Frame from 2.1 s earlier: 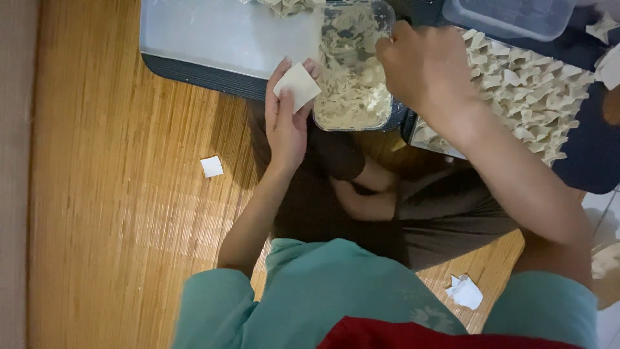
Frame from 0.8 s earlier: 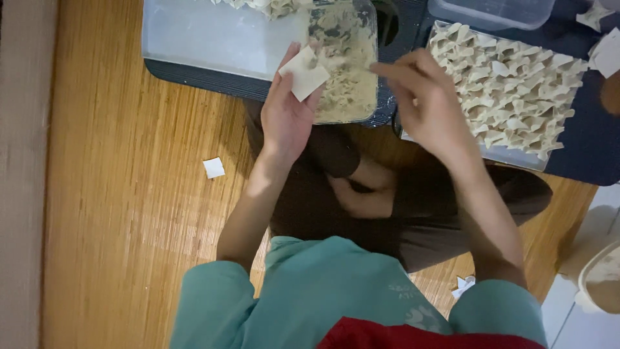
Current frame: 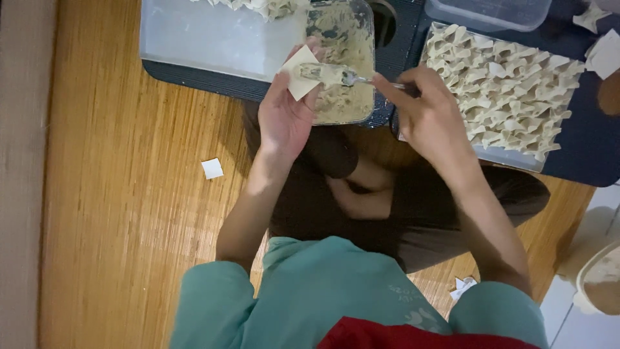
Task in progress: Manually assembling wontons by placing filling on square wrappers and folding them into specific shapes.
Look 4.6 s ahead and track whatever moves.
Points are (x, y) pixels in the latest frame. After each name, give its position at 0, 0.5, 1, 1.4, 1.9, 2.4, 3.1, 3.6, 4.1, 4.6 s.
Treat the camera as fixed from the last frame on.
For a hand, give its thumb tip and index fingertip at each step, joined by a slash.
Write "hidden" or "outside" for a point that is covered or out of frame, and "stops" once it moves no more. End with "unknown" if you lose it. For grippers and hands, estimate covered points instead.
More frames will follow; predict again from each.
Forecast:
metal fork: (362, 80) (369, 69) (356, 42) (342, 50) (354, 45) (334, 91) (348, 95) (355, 84) (356, 88) (345, 95)
square wonton wrapper: (302, 72) (273, 72) (276, 86) (278, 86) (280, 85) (285, 82) (275, 78) (297, 75) (298, 73) (293, 70)
left hand: (283, 73)/(298, 47) (263, 79)/(254, 46) (266, 92)/(260, 60) (267, 92)/(261, 59) (271, 90)/(265, 58) (272, 90)/(272, 58) (267, 89)/(258, 63) (280, 90)/(271, 79) (288, 88)/(278, 54) (283, 87)/(273, 56)
right hand: (406, 99)/(377, 79) (413, 88)/(388, 68) (393, 61)/(372, 37) (365, 51)/(354, 42) (377, 57)/(364, 46) (362, 106)/(343, 94) (375, 110)/(358, 97) (401, 92)/(370, 87) (392, 100)/(376, 95) (388, 113)/(363, 97)

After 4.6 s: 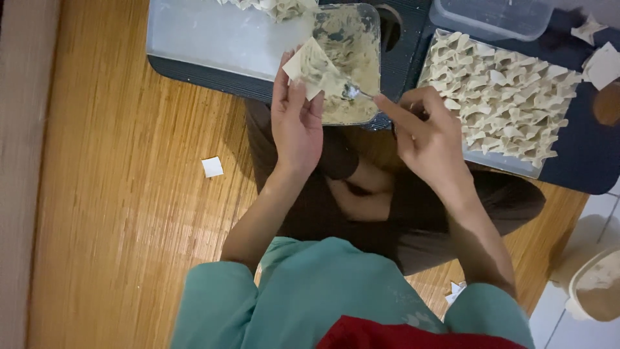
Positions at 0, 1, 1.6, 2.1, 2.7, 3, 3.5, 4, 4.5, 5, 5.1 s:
metal fork: (362, 95) (387, 85) stops
square wonton wrapper: (310, 68) (343, 90) (352, 106) (352, 119) (353, 122) (362, 127) (374, 142) (382, 134) (388, 125) (393, 122) (395, 120)
left hand: (299, 84)/(289, 53) (333, 107)/(316, 79) (358, 133)/(313, 85) (358, 136)/(322, 96) (355, 129)/(326, 109) (364, 131)/(331, 108) (372, 142)/(367, 128) (381, 150)/(385, 122) (383, 141)/(389, 122) (391, 143)/(394, 120) (392, 141)/(395, 119)
right hand: (404, 115)/(381, 98) (360, 103)/(363, 90) (372, 107)/(375, 100) (372, 110)/(375, 112) (379, 109)/(373, 105) (392, 121)/(381, 120) (385, 150)/(384, 133) (393, 133)/(388, 124) (391, 128)/(387, 116) (394, 124)/(391, 107) (394, 122)/(392, 101)

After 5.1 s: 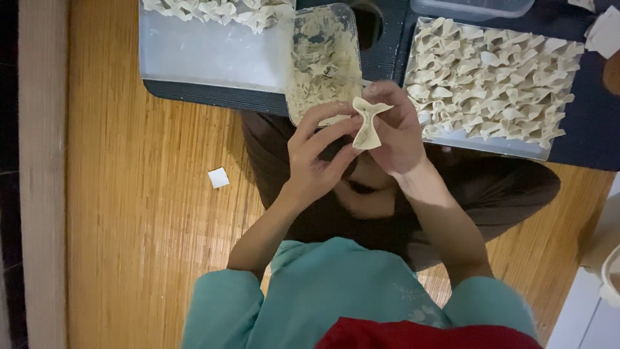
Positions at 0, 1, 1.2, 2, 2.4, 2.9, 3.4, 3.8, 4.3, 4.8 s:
square wonton wrapper: (368, 120) (360, 131) (359, 133) (347, 134) (339, 131) (340, 130) (346, 128) (344, 128) (339, 127) (329, 131)
left hand: (363, 142)/(361, 120) (362, 138)/(357, 128) (361, 139)/(355, 130) (349, 136)/(346, 127) (341, 135)/(339, 127) (339, 132)/(338, 126) (341, 128)/(339, 121) (336, 127)/(337, 118) (335, 129)/(318, 110) (329, 132)/(313, 116)
right hand: (372, 121)/(369, 100) (367, 132)/(363, 120) (366, 132)/(361, 122) (355, 128)/(357, 124) (348, 124)/(349, 119) (346, 123)/(345, 116) (347, 120)/(347, 112) (347, 119)/(349, 110) (345, 117)/(348, 110) (339, 124)/(341, 120)

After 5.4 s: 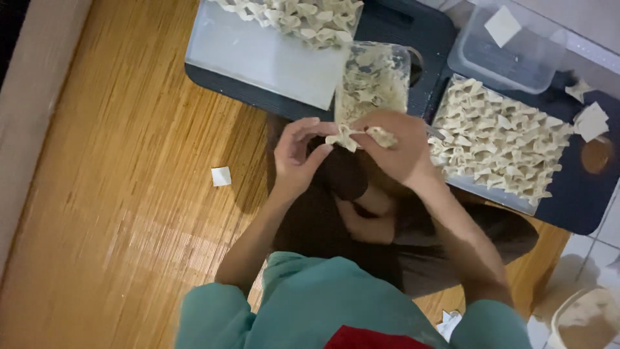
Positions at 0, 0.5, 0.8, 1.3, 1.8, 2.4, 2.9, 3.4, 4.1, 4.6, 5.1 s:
square wonton wrapper: (343, 138) (294, 71) (243, 52) (195, 24) (198, 26) (197, 17) (201, 3) stops
square wonton wrapper: (502, 26) (502, 26) (502, 26) (502, 26) (502, 26) (502, 26) (502, 26) (502, 26) (476, 16) (475, 24) (463, 29)
left hand: (331, 144)/(317, 120) (301, 185)/(320, 165) (300, 179)/(322, 159) (303, 184)/(331, 162) (304, 185)/(331, 164) (307, 182)/(332, 164) (304, 182)/(330, 165) (298, 181)/(324, 162) (306, 178)/(329, 163) (308, 179)/(332, 162) (310, 176)/(332, 157)
right hand: (356, 129)/(357, 120) (308, 71)/(305, 60) (256, 48)/(257, 42) (210, 19)/(211, 16) (214, 27)/(210, 18) (212, 13)/(204, 4) unknown

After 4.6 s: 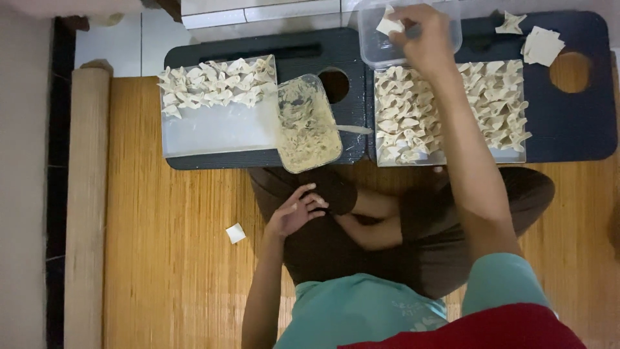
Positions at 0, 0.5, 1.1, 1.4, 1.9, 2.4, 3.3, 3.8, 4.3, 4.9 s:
metal fork: (343, 128) (343, 128) (343, 128) (343, 128) (317, 119) (317, 113) (307, 119) (313, 120) (312, 119) (320, 136)
square wonton wrapper: (389, 24) (368, 37) (288, 176) (286, 165) (264, 130) (261, 138) (262, 143) (262, 142) (277, 136) (285, 135)
left hand: (295, 208)/(314, 186) (295, 204)/(311, 182) (281, 184)/(295, 167) (274, 157)/(288, 142) (259, 131)/(254, 109) (258, 140)/(246, 120) (259, 145)/(244, 127) (259, 145)/(242, 127) (262, 140)/(265, 118) (263, 137)/(272, 116)
right hand: (394, 37)/(393, 17) (385, 29)/(397, 13) (291, 163)/(287, 158) (287, 151)/(279, 146) (321, 124)/(316, 112) (327, 115)/(322, 105) (312, 113)/(315, 113) (318, 117)/(320, 117) (329, 128)/(318, 119) (344, 138)/(325, 134)

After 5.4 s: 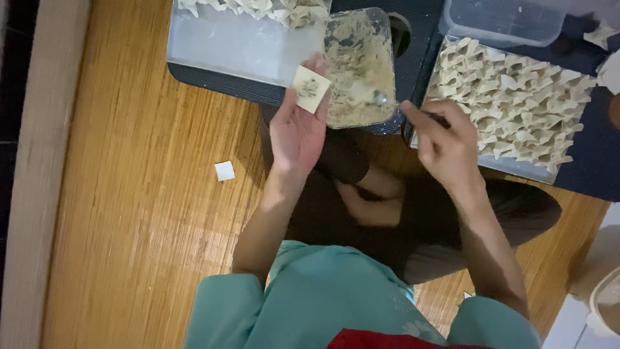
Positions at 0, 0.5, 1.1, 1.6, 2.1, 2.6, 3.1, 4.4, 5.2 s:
metal fork: (390, 102) (380, 104) (374, 68) (355, 67) (370, 56) (358, 69) (362, 72) (363, 108) (377, 105)
square wonton wrapper: (309, 88) (318, 83) (290, 98) (295, 103) (295, 103) (300, 104) (301, 104) (317, 93) (319, 90)
left hand: (289, 87)/(301, 64) (305, 99)/(293, 74) (284, 115)/(268, 96) (288, 118)/(272, 92) (289, 120)/(273, 91) (294, 121)/(278, 91) (296, 121)/(280, 89) (308, 110)/(294, 74) (307, 108)/(297, 86)
right hand: (418, 124)/(402, 110) (411, 121)/(394, 109) (400, 80)/(391, 70) (370, 68)/(369, 66) (389, 61)/(388, 57) (375, 65)/(380, 67) (377, 75)/(376, 71) (393, 118)/(373, 111) (412, 115)/(389, 108)

